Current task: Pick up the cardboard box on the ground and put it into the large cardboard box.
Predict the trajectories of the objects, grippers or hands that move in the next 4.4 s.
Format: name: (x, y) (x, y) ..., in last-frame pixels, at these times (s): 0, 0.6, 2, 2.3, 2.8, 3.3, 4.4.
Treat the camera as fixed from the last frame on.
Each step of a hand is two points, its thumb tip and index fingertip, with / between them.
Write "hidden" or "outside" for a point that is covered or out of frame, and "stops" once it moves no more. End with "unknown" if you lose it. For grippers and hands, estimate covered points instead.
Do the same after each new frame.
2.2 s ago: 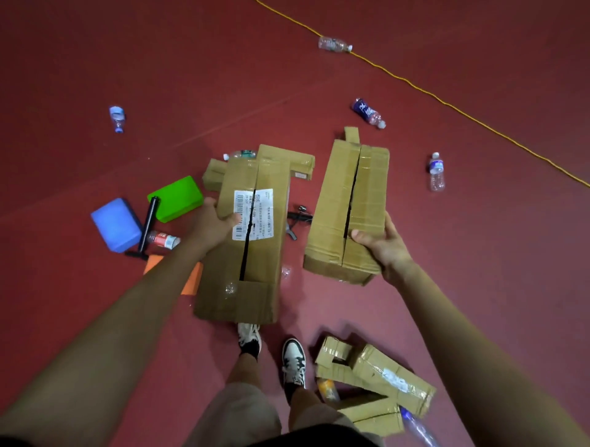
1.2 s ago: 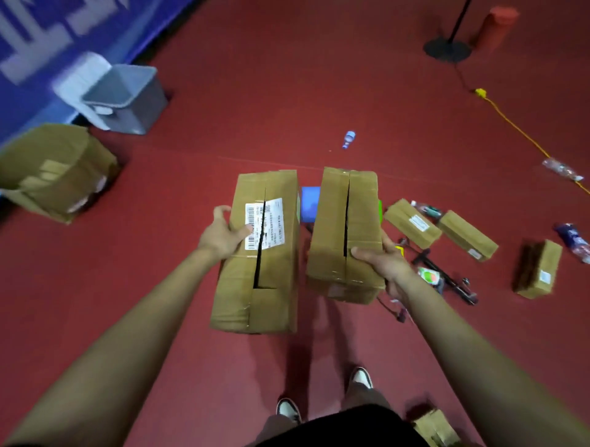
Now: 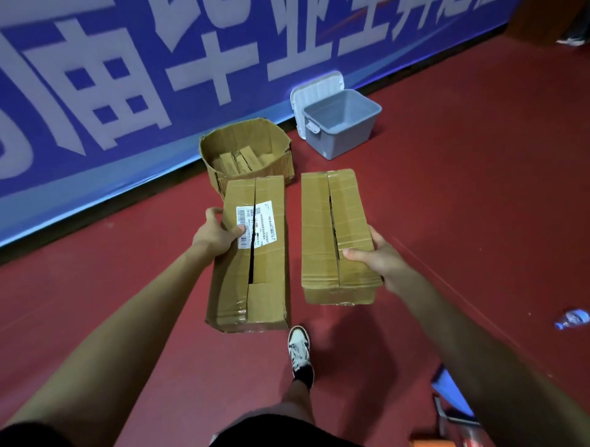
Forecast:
cardboard box with large shipping label: (250, 253) (258, 154) (244, 114) (249, 137) (260, 156) (262, 159) (263, 153)
plain taped cardboard box: (336, 236) (330, 133) (273, 101) (264, 117) (271, 138) (275, 151) (273, 153)
left hand: (244, 225)/(221, 211) (254, 127)/(235, 122) (237, 103)/(226, 108) (243, 127)/(233, 130) (256, 146)/(248, 146) (265, 148)/(255, 146) (268, 166)/(264, 156)
right hand: (340, 252)/(354, 224) (334, 138)/(339, 125) (277, 93)/(281, 92) (269, 112)/(271, 109) (268, 144)/(271, 136) (271, 151)/(274, 145) (273, 150)/(271, 146)

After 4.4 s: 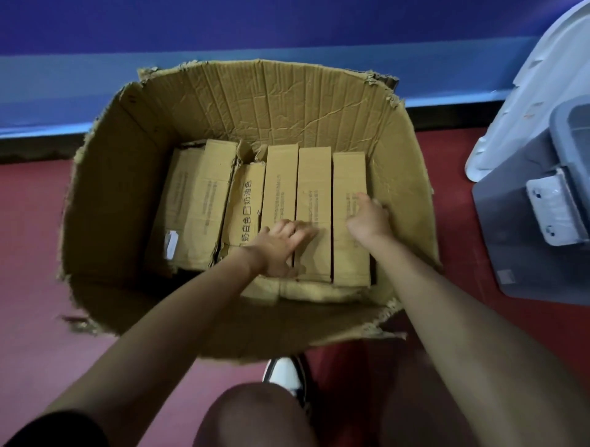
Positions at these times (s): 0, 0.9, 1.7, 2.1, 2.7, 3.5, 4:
plain taped cardboard box: (350, 218) (355, 206) (355, 206) (355, 206) (355, 206) hidden hidden

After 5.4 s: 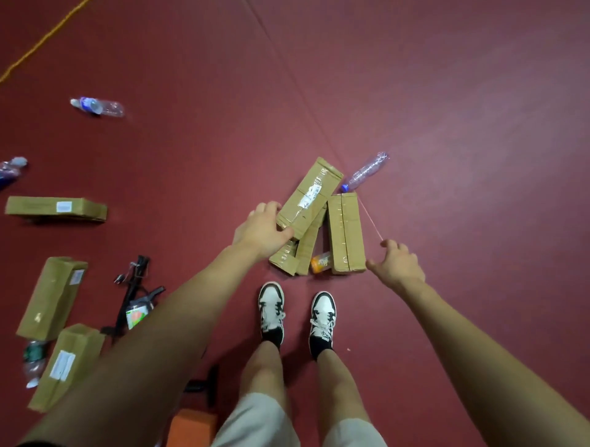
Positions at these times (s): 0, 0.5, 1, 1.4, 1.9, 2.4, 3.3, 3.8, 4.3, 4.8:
cardboard box with torn white label: (309, 196) (309, 196) (306, 193) (287, 199) (270, 205) (257, 248) outside outside hidden hidden
cardboard box with small barcode label: (346, 232) (346, 232) (345, 234) (347, 236) (344, 250) (333, 339) outside outside outside hidden
left hand: (291, 224)/(280, 203) (306, 223)/(290, 200) (307, 227)/(293, 198) (292, 234)/(266, 208) (270, 235)/(245, 210) (236, 300)/(242, 252) outside outside unknown
right hand: (368, 259)/(383, 243) (331, 230)/(354, 219) (330, 237)/(353, 223) (336, 232)/(363, 223) (342, 237)/(373, 237) (327, 334)/(376, 324) outside outside unknown

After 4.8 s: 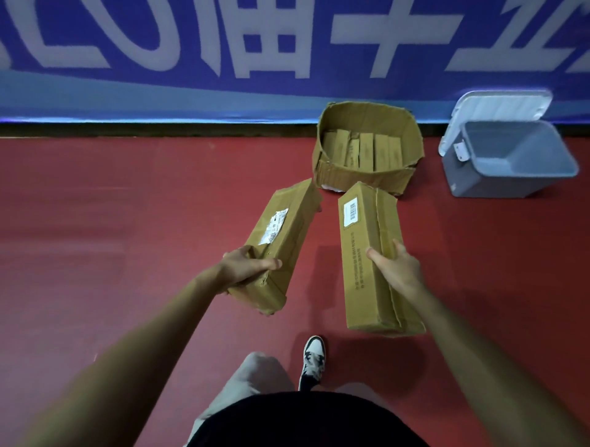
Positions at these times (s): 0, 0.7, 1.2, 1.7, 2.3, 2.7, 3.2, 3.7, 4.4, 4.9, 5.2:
cardboard box with torn white label: (277, 242) (355, 132) (372, 104) (356, 95) (337, 133) (331, 142) (333, 139) stops
cardboard box with small barcode label: (377, 258) (448, 179) (437, 145) (388, 142) (349, 159) (341, 164) (341, 162) (344, 158) stops
left hand: (285, 261)/(265, 260) (370, 123)/(355, 138) (386, 90)/(377, 101) (367, 77)/(359, 98) (338, 132)/(336, 136) (328, 145)/(326, 145) (330, 143)/(326, 134) (331, 138)/(330, 137) (333, 88)/(330, 92) (340, 81)/(335, 88) (350, 104)/(344, 111)
right hand: (367, 245)/(394, 238) (450, 134)/(465, 139) (450, 96)/(452, 105) (397, 95)/(401, 105) (359, 133)/(352, 139) (348, 139)/(348, 143) (347, 137)/(350, 137) (353, 143)/(356, 142) (346, 83)/(345, 89) (348, 70)/(345, 78) (347, 83)/(342, 91)

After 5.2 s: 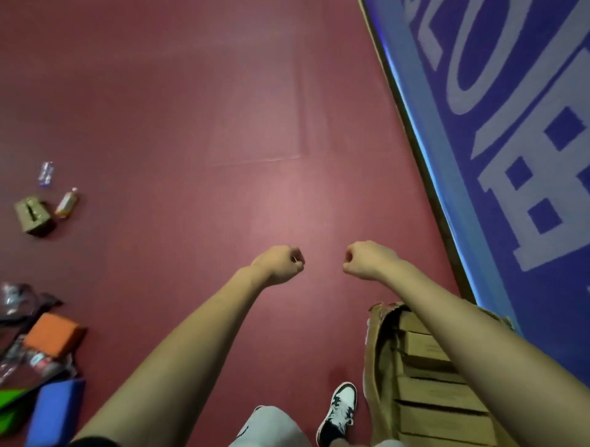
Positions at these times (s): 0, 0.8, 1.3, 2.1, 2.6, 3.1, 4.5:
left hand: (298, 263)/(303, 262) (32, 302)/(49, 300) outside outside outside outside outside
right hand: (345, 262)/(347, 262) (97, 269)/(107, 271) outside/(3, 245) outside outside outside outside

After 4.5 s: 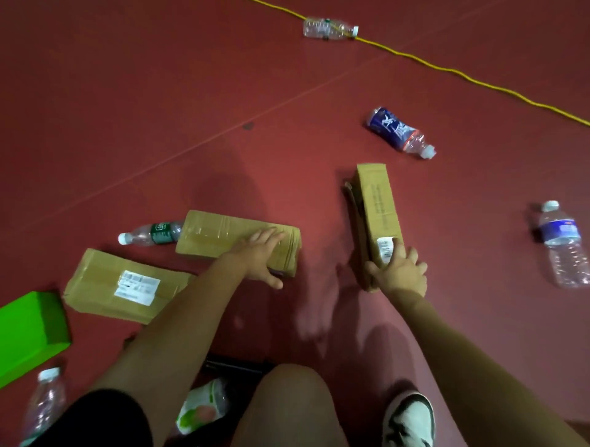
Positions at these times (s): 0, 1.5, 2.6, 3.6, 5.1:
cardboard box with loose flap and barcode label: (376, 224) outside hidden hidden hidden

